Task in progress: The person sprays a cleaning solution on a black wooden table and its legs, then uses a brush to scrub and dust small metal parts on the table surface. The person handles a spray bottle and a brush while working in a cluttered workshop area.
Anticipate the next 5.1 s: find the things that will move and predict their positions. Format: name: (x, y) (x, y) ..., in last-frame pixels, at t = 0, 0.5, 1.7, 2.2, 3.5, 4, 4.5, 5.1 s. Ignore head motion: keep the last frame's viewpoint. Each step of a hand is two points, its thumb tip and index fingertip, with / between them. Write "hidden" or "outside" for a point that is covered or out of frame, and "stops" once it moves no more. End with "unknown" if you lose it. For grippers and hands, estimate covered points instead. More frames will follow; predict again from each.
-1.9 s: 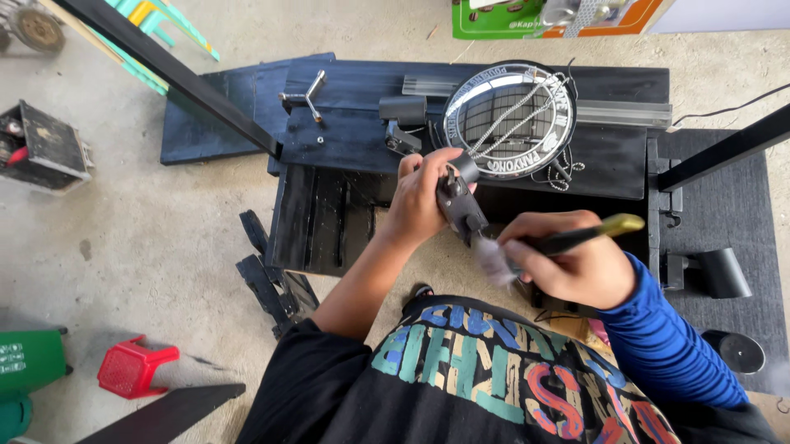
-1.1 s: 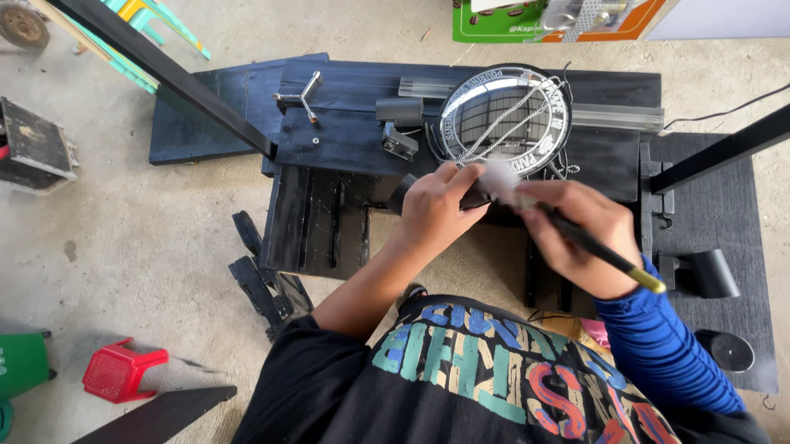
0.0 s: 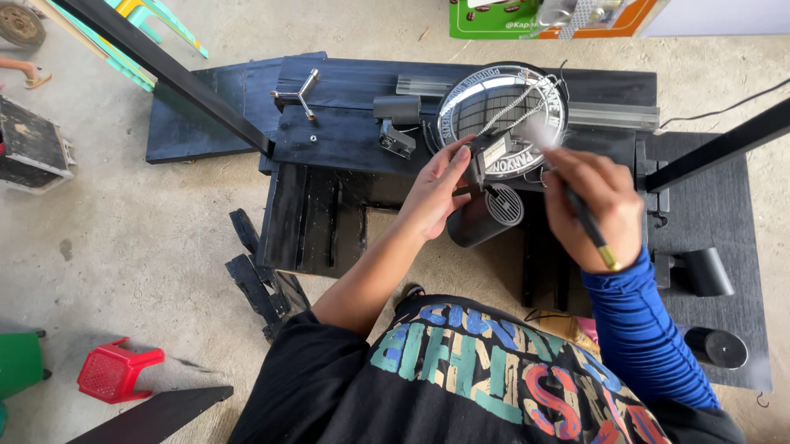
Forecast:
black-handled paintbrush with yellow tip: (573, 197) (551, 243) (594, 210) (587, 221) (586, 221) (555, 195) (641, 237) (583, 192)
black cylindrical track spotlight: (485, 203) (474, 214) (476, 201) (471, 224) (483, 202) (501, 186) (505, 127) (525, 126)
left hand: (466, 153)/(475, 140) (454, 145)/(481, 147) (462, 158)/(459, 169) (449, 152)/(472, 161) (463, 150)/(465, 160) (476, 151)/(467, 164) (449, 148)/(468, 159) (456, 151)/(477, 160)
right hand: (544, 183)/(541, 164) (522, 241)/(503, 224) (564, 191)/(561, 174) (535, 202)/(532, 192) (546, 210)/(548, 189) (528, 182)/(530, 174) (586, 208)/(600, 193) (557, 179)/(563, 184)

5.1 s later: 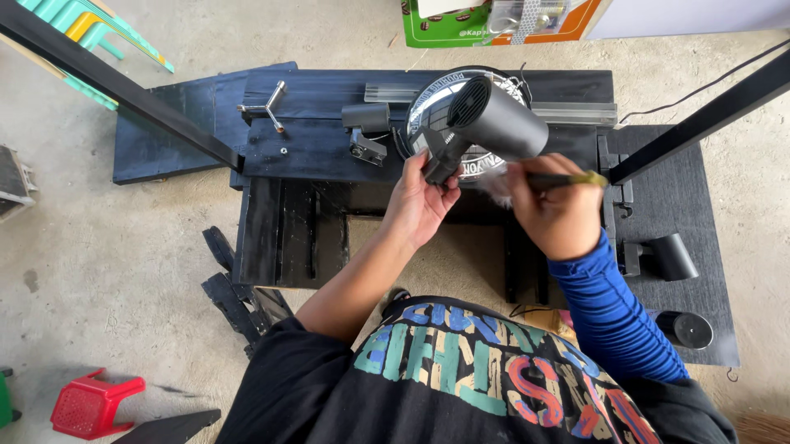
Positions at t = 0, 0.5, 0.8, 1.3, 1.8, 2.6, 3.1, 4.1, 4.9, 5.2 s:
black-handled paintbrush with yellow tip: (543, 183) (502, 197) (524, 189) (530, 175) (616, 222) (775, 231) (728, 251) (691, 260) (553, 194) (633, 196)
black cylindrical track spotlight: (488, 123) (475, 128) (468, 122) (477, 118) (516, 132) (624, 204) (704, 249) (649, 276) stops
black cylindrical track spotlight: (365, 126) (365, 126) (365, 126) (365, 126) (365, 126) (365, 126) (365, 126) (362, 128) (459, 139) (482, 143)
left hand: (424, 151)/(445, 159) (409, 150)/(431, 153) (404, 150)/(430, 153) (434, 156)/(450, 161) (491, 173)/(462, 158) (569, 218)/(548, 199) (598, 223)/(597, 218) (369, 138)/(359, 162) (422, 177)/(427, 169) (448, 186)/(438, 182)
right hand: (518, 171)/(524, 176) (484, 191)/(491, 177) (497, 173)/(498, 165) (515, 164)/(515, 160) (587, 189)/(587, 178) (755, 212)/(744, 218) (694, 264)/(726, 239) (689, 216)/(679, 232) (536, 186)/(542, 168) (619, 173)/(603, 186)

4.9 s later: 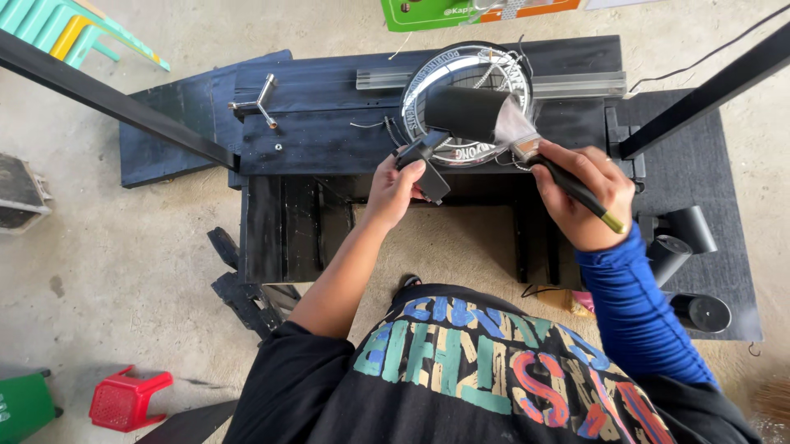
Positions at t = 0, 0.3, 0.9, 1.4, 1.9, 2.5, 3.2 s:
black-handled paintbrush with yellow tip: (559, 176) (647, 173) (626, 191) (614, 178) (635, 172) (663, 177) (631, 227)
black cylindrical track spotlight: (457, 121) (481, 124) (519, 145) (513, 167) (506, 168) (517, 175) (524, 172)
left hand: (420, 164)/(426, 155) (447, 173)/(437, 168) (477, 192)/(457, 175) (462, 205)/(484, 175) (470, 215)/(491, 196) (473, 221)/(491, 206) (479, 220)/(495, 209)
right hand: (540, 168)/(546, 149) (631, 149)/(614, 163) (608, 187)/(595, 183) (589, 172)/(595, 158) (599, 178)/(601, 163) (617, 175)/(615, 166) (613, 211)/(610, 199)

